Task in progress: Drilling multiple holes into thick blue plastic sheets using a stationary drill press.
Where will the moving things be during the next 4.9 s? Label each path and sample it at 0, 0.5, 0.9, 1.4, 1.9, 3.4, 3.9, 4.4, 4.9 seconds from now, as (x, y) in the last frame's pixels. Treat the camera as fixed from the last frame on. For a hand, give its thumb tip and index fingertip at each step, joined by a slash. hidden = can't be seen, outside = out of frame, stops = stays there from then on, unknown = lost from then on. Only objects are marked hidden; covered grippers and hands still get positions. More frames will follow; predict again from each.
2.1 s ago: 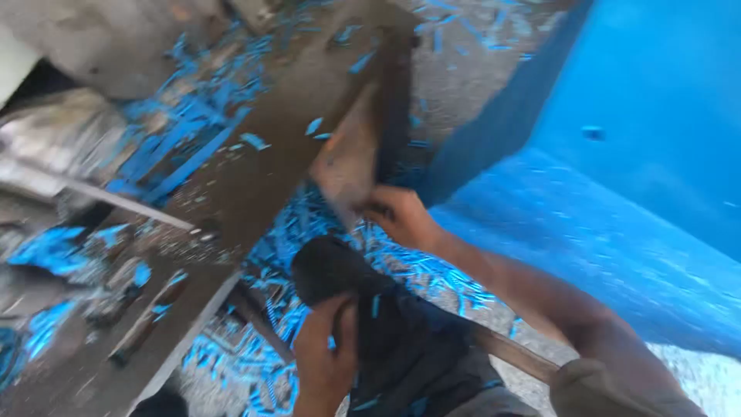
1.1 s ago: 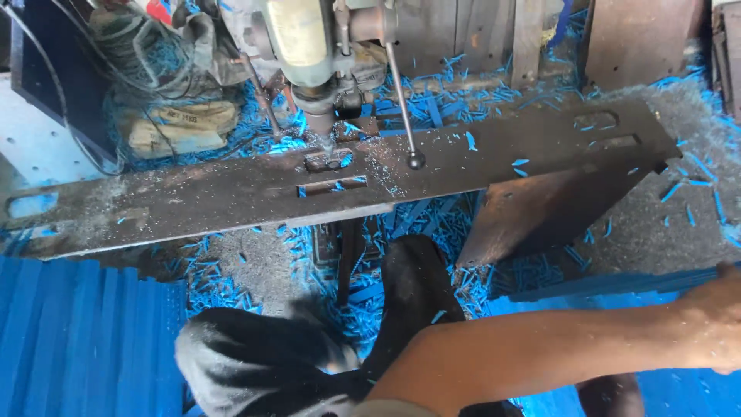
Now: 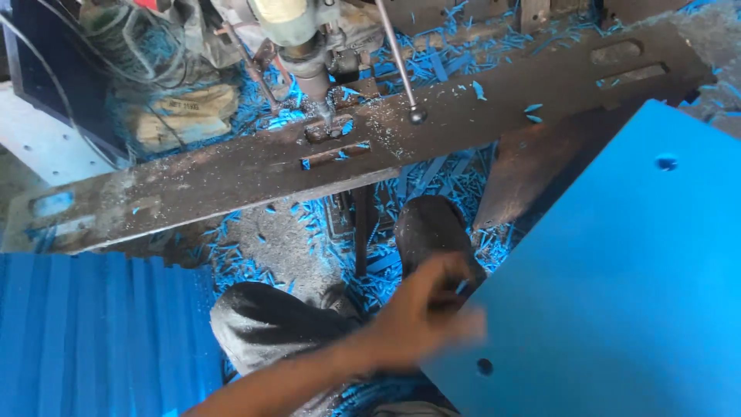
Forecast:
blue plastic sheet with corner holes: (614, 295) (551, 280) (416, 288) (337, 306) (292, 291) (262, 257) (259, 242) (258, 248) (259, 251)
metal drill press feed lever with black knob: (397, 56) (397, 56) (397, 56) (397, 56) (397, 56) hidden (457, 86) (454, 86) (445, 95)
left hand: (477, 324)/(468, 280) (392, 300)/(391, 292) (269, 356)/(269, 350) (180, 369)/(186, 372) (236, 367)/(193, 342) (371, 323)/(376, 287) (371, 311)/(375, 277) (378, 312)/(383, 282) (381, 319)/(382, 285)

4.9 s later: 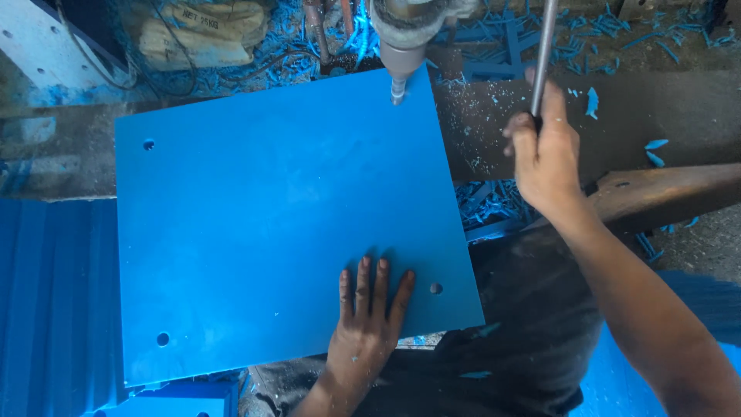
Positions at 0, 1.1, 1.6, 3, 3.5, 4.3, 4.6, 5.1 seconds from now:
blue plastic sheet with corner holes: (289, 226) (299, 226) (305, 236) stops
metal drill press feed lever with black knob: (543, 64) (527, 27) hidden (607, 23) (596, 22) (586, 18) (588, 18) (577, 15)
left hand: (398, 309)/(409, 275) (315, 65)/(293, 84) (311, 82)/(312, 82) (304, 88)/(301, 81) (306, 86)/(303, 83) (306, 86)/(302, 81) (308, 86)/(304, 84) (308, 69)/(292, 82)
right hand: (523, 120)/(531, 72) (671, 5)/outside outside/(585, 24) (564, 4)/(567, 39) (560, 7)/(573, 31) (556, 0)/(565, 21) (561, 5)/(567, 25) outside/(566, 18)

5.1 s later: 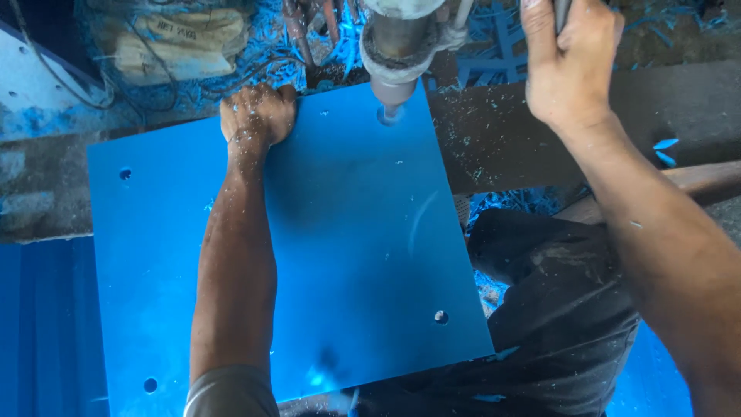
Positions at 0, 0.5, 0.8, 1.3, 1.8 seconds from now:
metal drill press feed lever with black knob: (562, 16) (559, 15) (562, 10) (549, 11) (549, 8)
left hand: (283, 83)/(268, 96) (285, 95)/(278, 97) (284, 96)/(278, 104) (283, 103)/(280, 104) (288, 104)/(284, 100)
right hand: outside/(550, 22) outside/(546, 25) (542, 4)/(543, 13) (533, 0)/(536, 15) outside/(534, 20)

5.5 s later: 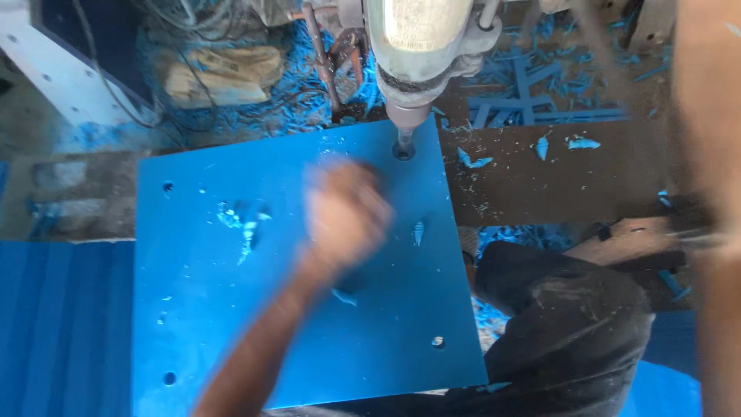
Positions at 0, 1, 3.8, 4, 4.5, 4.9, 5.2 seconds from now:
blue plastic sheet with corner holes: (303, 266) hidden (353, 292) (350, 286) (343, 278) stops
metal drill press feed lever with black knob: (602, 58) (602, 58) (602, 58) (602, 58) (602, 58) (602, 58) (667, 56)

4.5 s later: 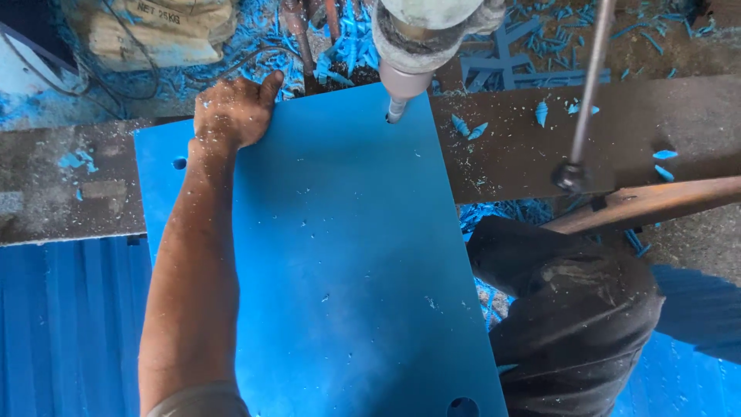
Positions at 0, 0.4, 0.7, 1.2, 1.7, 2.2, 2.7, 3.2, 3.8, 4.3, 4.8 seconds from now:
metal drill press feed lever with black knob: (592, 81) (592, 81) (722, 20) (692, 44) (642, 30) (625, 21) (622, 27) (613, 28) (607, 24) (602, 23) (591, 31)
left hand: (279, 74)/(259, 105) (277, 70)/(254, 102) (281, 71)/(254, 101) (276, 76)/(256, 98) (274, 86)/(265, 85) (277, 79)/(253, 90) (275, 102)/(270, 85) (273, 80)/(252, 92) (274, 90)/(259, 92) (274, 90)/(258, 93) (277, 95)/(262, 100)

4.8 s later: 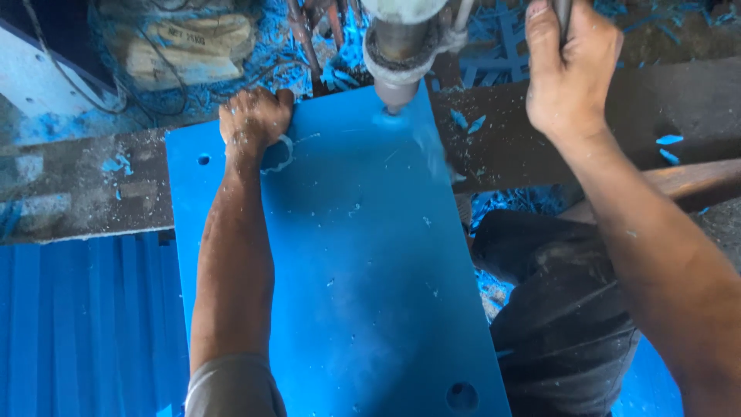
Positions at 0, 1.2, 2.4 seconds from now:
right hand: (538, 1)/(549, 33) outside/(533, 38) outside/(531, 16)

